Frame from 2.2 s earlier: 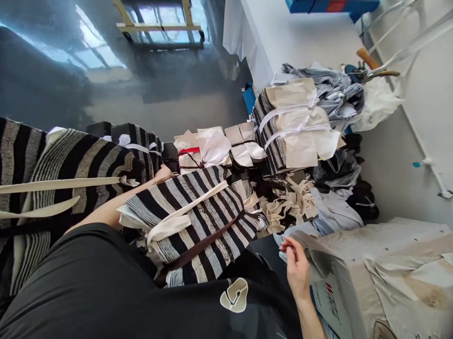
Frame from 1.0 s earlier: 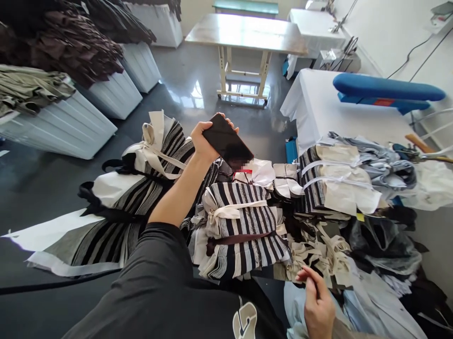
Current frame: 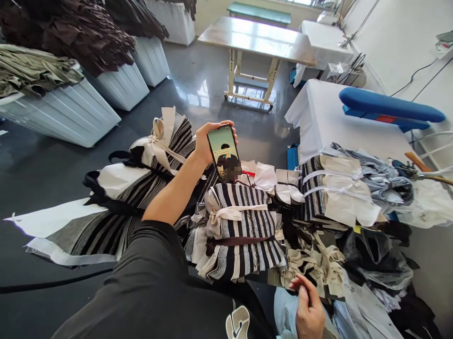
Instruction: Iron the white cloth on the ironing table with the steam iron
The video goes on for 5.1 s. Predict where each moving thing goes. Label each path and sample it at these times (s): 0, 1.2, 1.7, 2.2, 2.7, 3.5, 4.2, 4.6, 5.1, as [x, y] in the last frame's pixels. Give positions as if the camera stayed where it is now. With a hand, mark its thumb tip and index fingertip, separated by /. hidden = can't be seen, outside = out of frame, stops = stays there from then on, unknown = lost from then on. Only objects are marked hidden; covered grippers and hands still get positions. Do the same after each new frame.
black smartphone: [225, 154] [231, 172] [246, 173] hidden hidden hidden hidden hidden hidden
left hand: [220, 125]/[231, 124] [240, 167]/[234, 169] unknown
right hand: [300, 285]/[296, 277] [301, 281]/[293, 276] [306, 293]/[297, 285] outside unknown

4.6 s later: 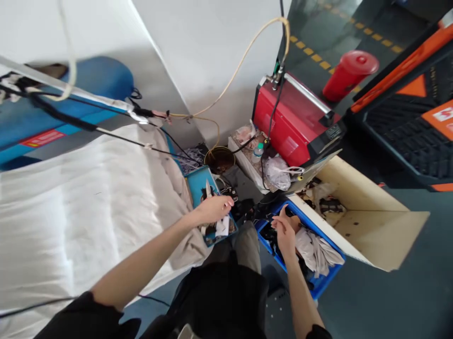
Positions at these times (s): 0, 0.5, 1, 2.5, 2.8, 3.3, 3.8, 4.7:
clear bottle with green cap: [258, 152] [259, 149] [254, 147] [259, 144] [259, 143] [264, 141] [264, 139] [262, 143]
left hand: [228, 206]/[233, 206] [263, 149]/[261, 143] [255, 146]/[254, 142] [260, 144]/[260, 140] [260, 144]/[260, 141] [266, 143]/[265, 140] [251, 150]/[253, 146] [248, 142]/[249, 140]
right hand: [277, 220]/[272, 218] [285, 166]/[282, 166] [271, 152]/[267, 150] [285, 157]/[285, 159] [287, 154]/[288, 157] [279, 155]/[280, 149] [271, 149]/[271, 143] [260, 144]/[261, 142]

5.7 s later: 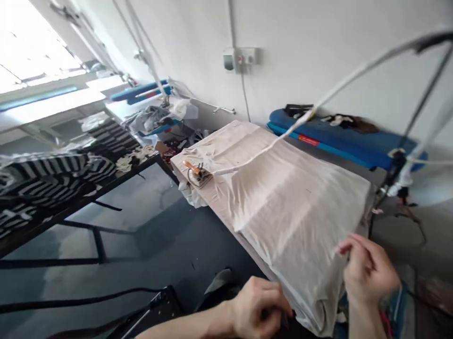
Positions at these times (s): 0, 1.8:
left hand: [284, 319]/[292, 326] [124, 205]/[129, 202]

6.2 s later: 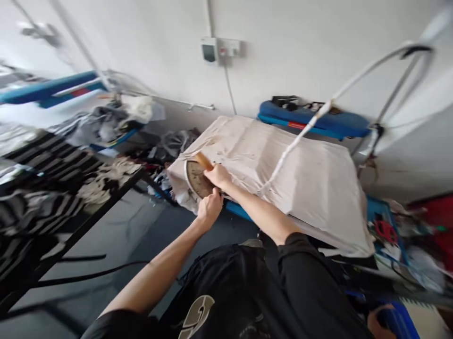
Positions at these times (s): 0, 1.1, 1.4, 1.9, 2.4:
steam iron with wooden handle: [199, 176] [180, 199] [163, 200] [178, 201] [258, 166]
left hand: [221, 196]/[216, 195] [204, 239]/[208, 236] [204, 239]/[209, 235] [208, 243]/[213, 238] [230, 219]/[235, 219]
right hand: [204, 172]/[206, 170] [181, 193]/[182, 192] [167, 190]/[167, 190] [175, 191]/[178, 187] [263, 156]/[262, 154]

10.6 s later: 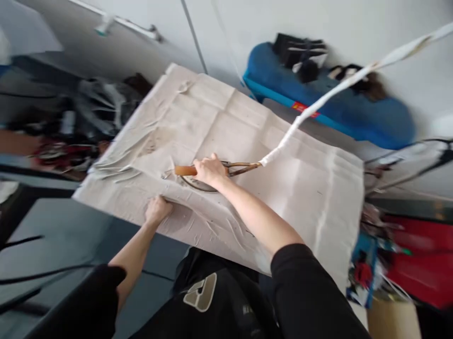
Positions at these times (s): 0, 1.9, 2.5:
steam iron with wooden handle: [197, 177] [395, 282] [334, 211]
stained white cloth: [248, 169] [233, 163] [238, 164]
left hand: [174, 206]/[169, 202] [217, 220]/[207, 211] [225, 218]/[205, 211]
right hand: [185, 177]/[196, 169] [414, 285]/[393, 258] [336, 210]/[336, 194]

